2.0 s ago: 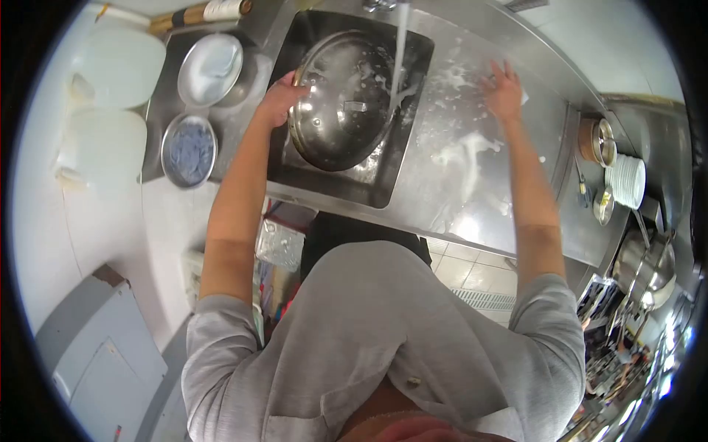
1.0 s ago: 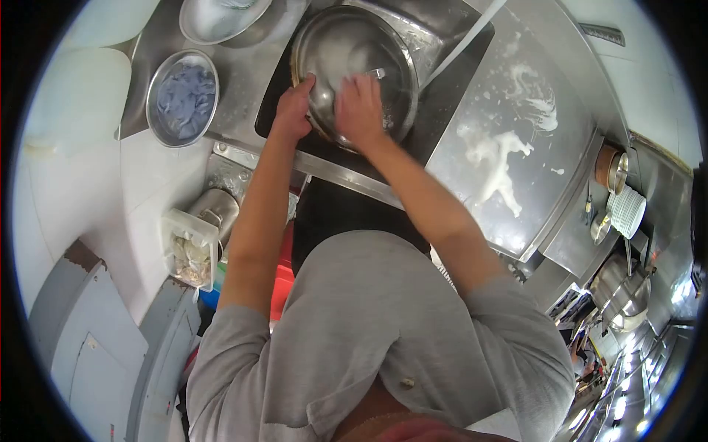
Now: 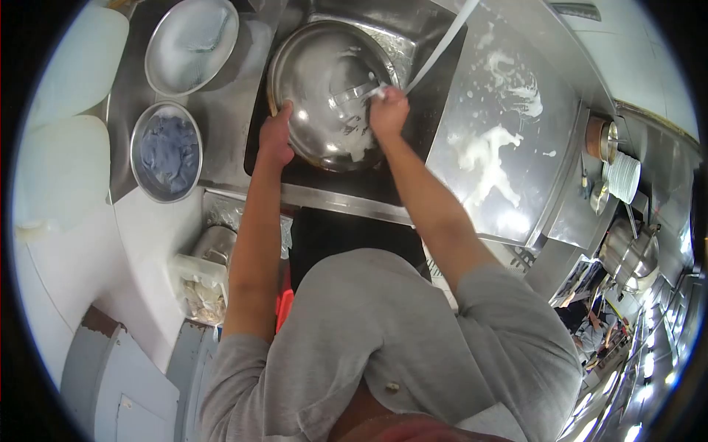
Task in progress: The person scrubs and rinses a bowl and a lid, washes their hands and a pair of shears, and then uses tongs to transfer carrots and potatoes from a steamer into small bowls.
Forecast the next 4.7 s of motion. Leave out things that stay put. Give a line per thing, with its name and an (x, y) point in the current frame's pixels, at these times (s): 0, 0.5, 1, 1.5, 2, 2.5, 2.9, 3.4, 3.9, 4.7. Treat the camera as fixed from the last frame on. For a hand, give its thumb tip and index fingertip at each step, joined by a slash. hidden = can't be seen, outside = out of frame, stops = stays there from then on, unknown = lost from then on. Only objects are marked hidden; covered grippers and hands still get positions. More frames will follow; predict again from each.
stainless steel pot lid: (332, 96) (332, 95) (331, 94) (331, 94) (332, 94) (328, 93) (327, 94) (328, 93) (327, 89) (318, 86)
light blue sponge: (379, 94) (376, 66) (361, 53) (385, 57) (276, 82) (314, 28) (374, 46) (319, 152) (285, 143) (307, 67)
left hand: (288, 99)/(292, 106) (288, 101)/(293, 106) (288, 101)/(293, 109) (286, 102)/(291, 111) (291, 109)/(293, 110) (291, 121)/(296, 116) (293, 126)/(296, 118) (285, 96)/(294, 99) (288, 89)/(303, 90) (290, 113)/(289, 70)
right hand: (377, 97)/(378, 94) (378, 72)/(377, 70) (363, 60)/(360, 55) (380, 53)/(384, 52) (292, 102)/(283, 96) (321, 34)/(319, 35) (372, 44)/(380, 45) (328, 172)/(322, 166) (299, 149)/(294, 142) (305, 65)/(310, 57)

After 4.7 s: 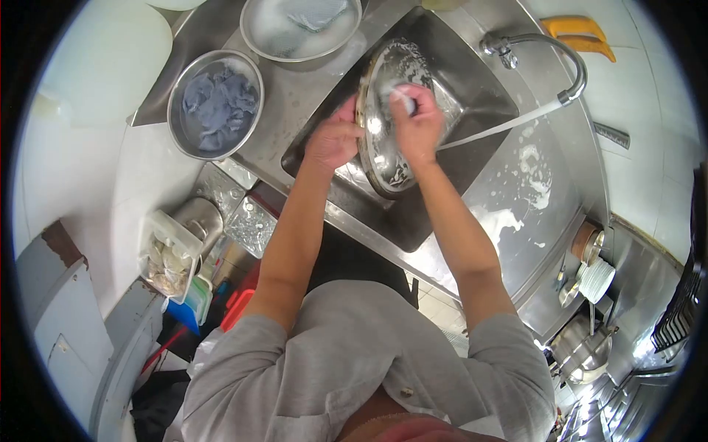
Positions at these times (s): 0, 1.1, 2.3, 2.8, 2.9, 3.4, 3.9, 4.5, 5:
stainless steel pot lid: (393, 119) (396, 137) (405, 144) (405, 149) (412, 143) (411, 153) (409, 146) (403, 138) (406, 148)
light blue sponge: (404, 102) (404, 59) (408, 56) (402, 63) (423, 55) (415, 68) (403, 72) (381, 95) (413, 56)
left hand: (360, 131)/(372, 91) (371, 174)/(376, 154) (379, 183)/(376, 158) (379, 165)/(378, 145) (381, 170)/(379, 150) (388, 172)/(391, 159) (381, 193)/(386, 180) (370, 161)/(371, 155) (375, 181)/(378, 173)
right hand: (393, 96)/(400, 91) (401, 59)/(401, 57) (401, 54)/(396, 57) (398, 69)/(400, 67) (410, 57)/(411, 57) (402, 73)/(402, 72) (399, 75)/(394, 74) (375, 98)/(382, 92) (401, 60)/(406, 63)

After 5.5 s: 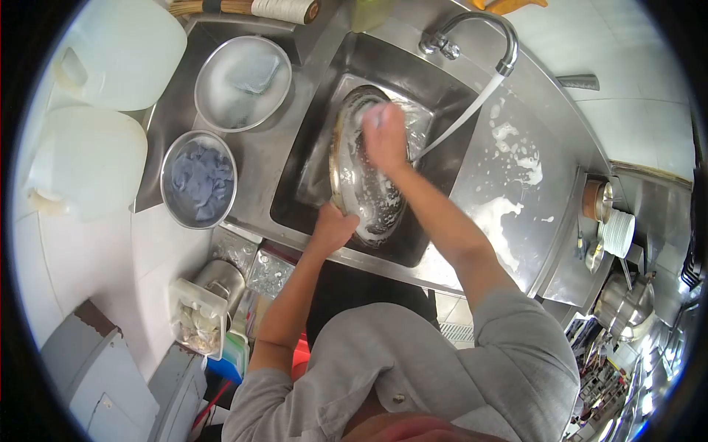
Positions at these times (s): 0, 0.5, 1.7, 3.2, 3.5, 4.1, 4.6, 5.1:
stainless steel pot lid: (368, 166) (359, 167) (355, 168) (355, 166) (360, 160) stops
light blue sponge: (377, 116) (336, 137) (401, 179) (404, 131) (388, 228) (327, 128) (403, 113) (332, 127)
left hand: (354, 216)/(359, 202) (341, 217)/(346, 205) (331, 213)/(335, 195) (329, 205)/(331, 187) (331, 200)/(334, 195) (309, 165)/(324, 177) stops
right hand: (366, 120)/(370, 112) (342, 142)/(332, 132) (399, 180)/(400, 182) (402, 129)/(399, 131) (386, 209)/(388, 214) (325, 137)/(323, 130) (394, 121)/(397, 118) (326, 138)/(322, 131)

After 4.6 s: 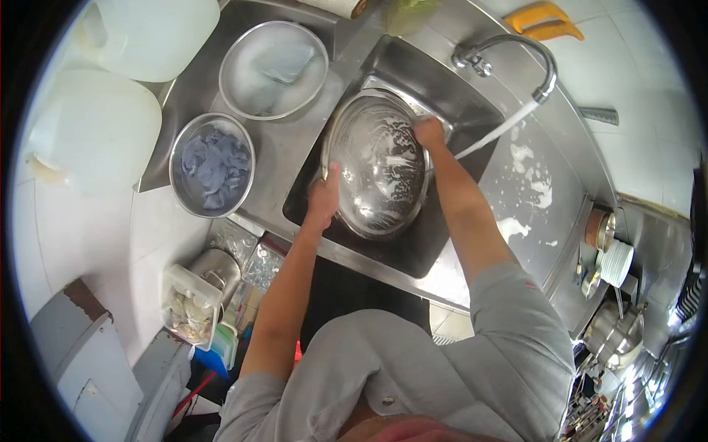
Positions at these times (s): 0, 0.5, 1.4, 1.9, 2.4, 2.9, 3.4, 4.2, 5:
stainless steel pot lid: (376, 164) (377, 162) (422, 155) (450, 193) (448, 176) (443, 174) (446, 171) (474, 189) (524, 196)
light blue sponge: (420, 123) (353, 128) (537, 193) stops
left hand: (334, 162)/(338, 178) (330, 162)/(336, 181) (406, 138)/(397, 133) (470, 139)/(465, 127) (469, 115)/(470, 112) (453, 102)/(460, 108) (459, 107)/(459, 107) (495, 175)/(490, 164) (448, 170)/(446, 164)
right hand: (413, 130)/(416, 127) (349, 139)/(347, 131) (492, 122)/(477, 115) (516, 117)/(501, 119) (502, 115)/(485, 115) (488, 112)/(476, 108) (504, 92)/(493, 101) (527, 132)/(507, 149) (543, 270)/(555, 245)

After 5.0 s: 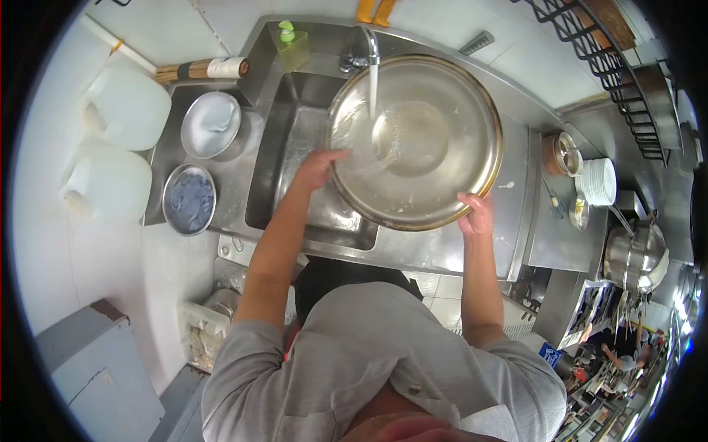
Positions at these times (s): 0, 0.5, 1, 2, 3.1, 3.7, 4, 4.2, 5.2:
stainless steel pot lid: (415, 141) (319, 122) (315, 156) (346, 155) (353, 157) (354, 160) (357, 158) (363, 160) (336, 149)
left hand: (346, 149)/(350, 147) (256, 126)/(258, 107) (303, 127)/(303, 118) (327, 86)/(342, 93) (353, 84)/(359, 87) (373, 111)/(364, 97) (375, 104)/(372, 100) (388, 99)/(381, 96) (332, 119)/(330, 109)
right hand: (461, 195)/(467, 170) (378, 159)/(376, 153) (351, 82)/(348, 90) (365, 88)/(374, 90) (371, 79)/(355, 77) (332, 56)/(325, 60) (376, 73)/(366, 74) (435, 92)/(442, 88) (360, 91)/(348, 95)

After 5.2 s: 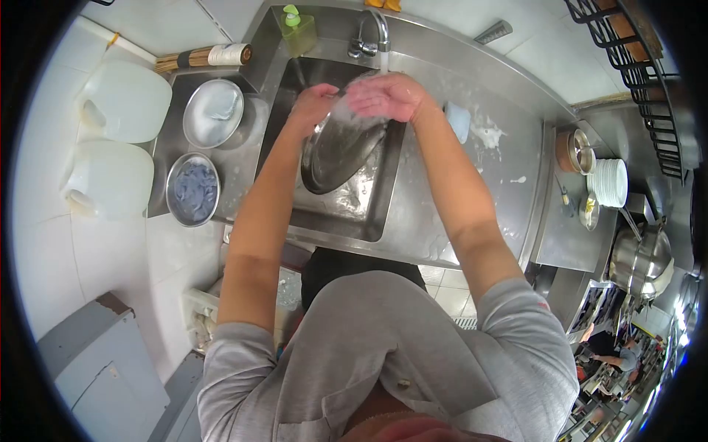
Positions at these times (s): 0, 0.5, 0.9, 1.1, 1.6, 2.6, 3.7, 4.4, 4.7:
stainless steel pot lid: (343, 138) (361, 150) (352, 154) (351, 159) (342, 141) (293, 140) (324, 154) (524, 332) (565, 387)
light blue sponge: (457, 122) (457, 122) (457, 122) (457, 122) (457, 122) (457, 122) (469, 140) (490, 369) (474, 401)
chrome faucet knob: (370, 51) (370, 51) (370, 51) (370, 51) (374, 51) (373, 46) (426, 57) hidden hidden
left hand: (339, 107)/(338, 96) (375, 98)/(373, 90) (367, 112)/(366, 110) (361, 125)/(356, 113) (337, 142)/(337, 119) (265, 156)/(268, 119) (287, 141)/(300, 104) (556, 316)/(583, 308) (587, 382)/(600, 376)
right hand: (369, 79)/(356, 83) (377, 70)/(363, 66) (370, 73)/(359, 76) (358, 78)/(347, 82) (370, 52)/(371, 48) (370, 45)/(371, 40) (456, 147)/(466, 128) (476, 359)/(488, 352) (465, 391)/(472, 387)

